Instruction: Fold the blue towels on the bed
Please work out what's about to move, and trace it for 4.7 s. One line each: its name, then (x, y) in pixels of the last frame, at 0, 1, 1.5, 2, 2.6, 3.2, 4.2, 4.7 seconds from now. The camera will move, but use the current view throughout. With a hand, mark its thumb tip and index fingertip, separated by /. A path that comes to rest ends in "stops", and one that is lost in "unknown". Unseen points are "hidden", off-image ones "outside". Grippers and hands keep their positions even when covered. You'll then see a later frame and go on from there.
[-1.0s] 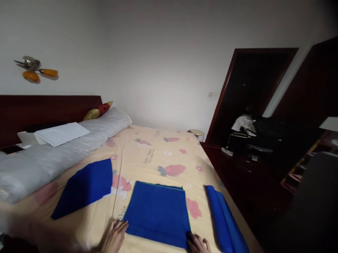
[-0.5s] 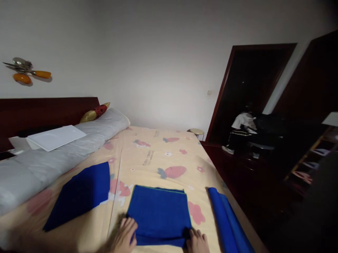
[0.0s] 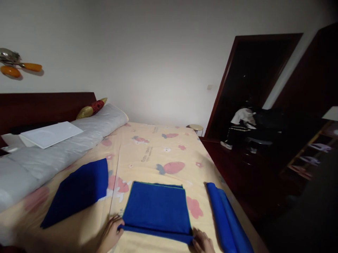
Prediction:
blue towel with green trim: (157, 211) (157, 207) (158, 206) (157, 206) (158, 202) (157, 202) (157, 211) (156, 209)
left hand: (118, 226)/(123, 225) (141, 229)/(147, 217) (140, 220)/(143, 209) (128, 228)/(138, 220) (147, 217)/(153, 208) (142, 209)/(144, 199) (124, 219)/(129, 216) (134, 216)/(137, 205)
right hand: (193, 239)/(191, 231) (165, 234)/(165, 221) (167, 229)/(168, 216) unknown

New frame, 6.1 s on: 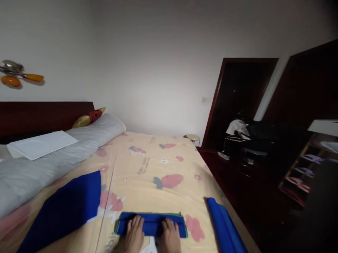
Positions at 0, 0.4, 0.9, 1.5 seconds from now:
left hand: (138, 231)/(143, 218) (126, 224)/(129, 212) (121, 234)/(130, 218) (135, 237)/(142, 220)
right hand: (162, 234)/(161, 221) (170, 226)/(171, 214) (182, 238)/(177, 221) (158, 243)/(154, 219)

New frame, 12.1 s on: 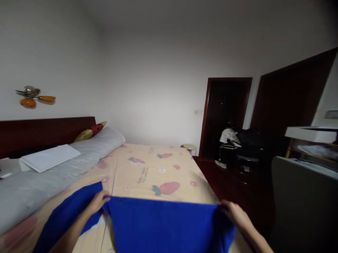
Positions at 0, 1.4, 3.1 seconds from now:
blue towel with white tag: (168, 226) (159, 251) (155, 228)
left hand: (114, 200)/(110, 199) outside/(123, 249) (125, 200)/(126, 195)
right hand: (223, 209)/(221, 209) outside (195, 208)/(195, 205)

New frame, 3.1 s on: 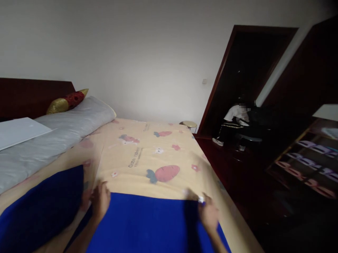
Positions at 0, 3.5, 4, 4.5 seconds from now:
blue towel with white tag: (149, 226) (153, 240) (152, 231) (181, 202)
left hand: (112, 190)/(113, 184) (149, 237)/(154, 220) (159, 201)/(158, 197) (133, 156)/(135, 159)

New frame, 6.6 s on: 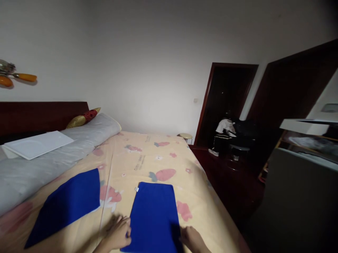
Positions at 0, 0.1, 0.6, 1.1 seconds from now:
left hand: (130, 236)/(132, 237) (143, 225)/(151, 216) (139, 230)/(143, 215) (146, 220)/(147, 207)
right hand: (176, 228)/(176, 233) (165, 224)/(160, 217) (160, 231)/(163, 219) (162, 222)/(164, 212)

